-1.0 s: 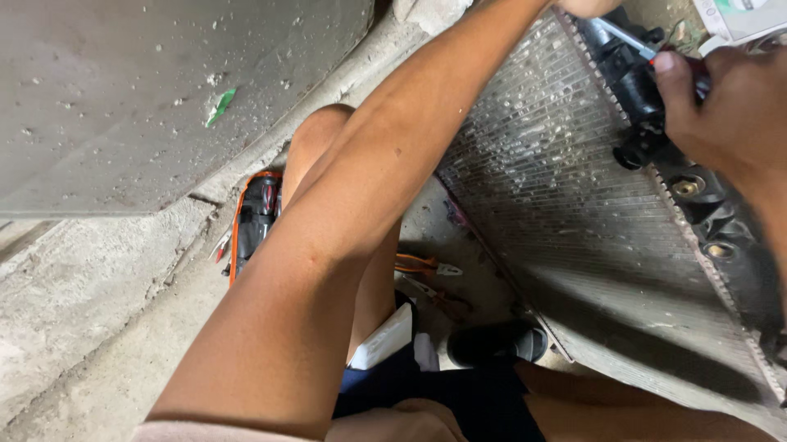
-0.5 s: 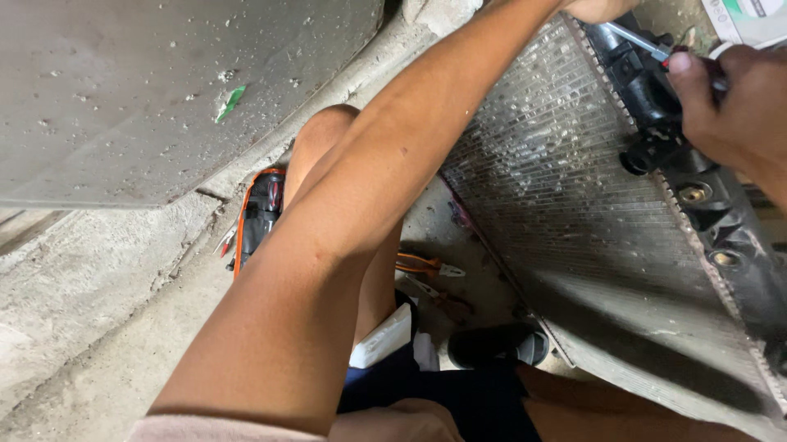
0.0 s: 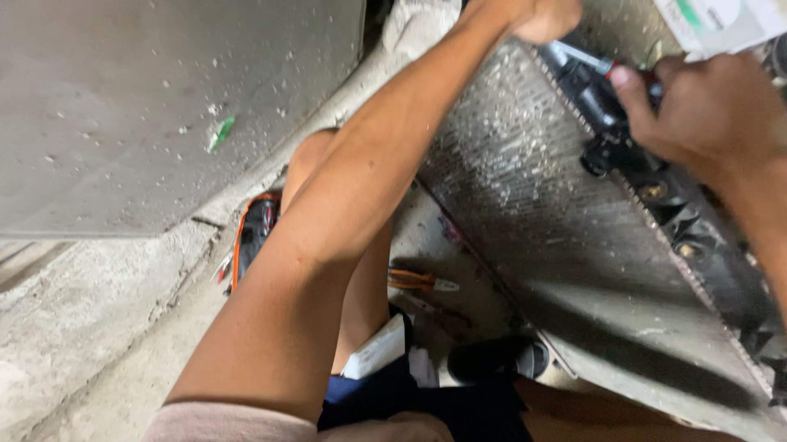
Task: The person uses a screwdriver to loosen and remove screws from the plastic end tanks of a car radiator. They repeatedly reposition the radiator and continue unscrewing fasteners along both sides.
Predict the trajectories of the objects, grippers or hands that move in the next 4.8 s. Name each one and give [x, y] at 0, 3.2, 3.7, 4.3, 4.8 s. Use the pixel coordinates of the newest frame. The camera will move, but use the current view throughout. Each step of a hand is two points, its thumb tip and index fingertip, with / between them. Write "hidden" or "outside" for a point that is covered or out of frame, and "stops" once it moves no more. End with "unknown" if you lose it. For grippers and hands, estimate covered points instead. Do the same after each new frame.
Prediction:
car radiator with black plastic end tank: hidden [558, 219] [566, 222] [584, 228] [633, 273]
screwdriver with black and red handle: [610, 70] hidden hidden outside outside

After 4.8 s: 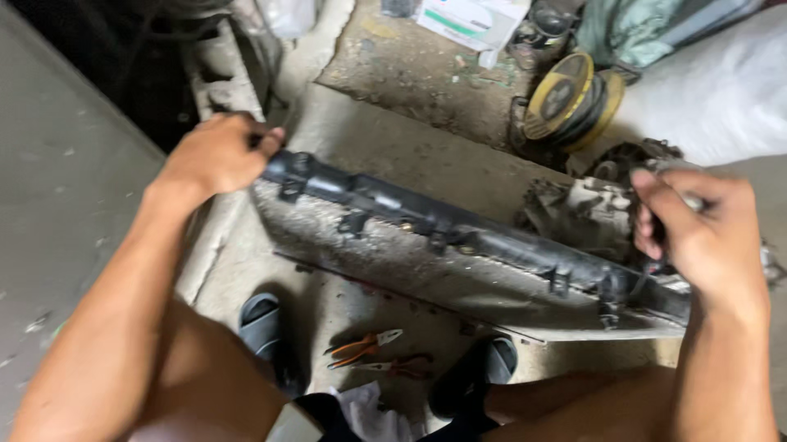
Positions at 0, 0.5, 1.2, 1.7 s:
car radiator with black plastic end tank: [453, 255] [481, 257] [495, 265] [504, 299]
screwdriver with black and red handle: [654, 264] [720, 316] outside outside
left hand: [277, 136]/[268, 138] [440, 259]/[448, 189] [441, 264]/[460, 211] [561, 310]/[552, 246]
right hand: [640, 174]/[639, 211] outside outside outside

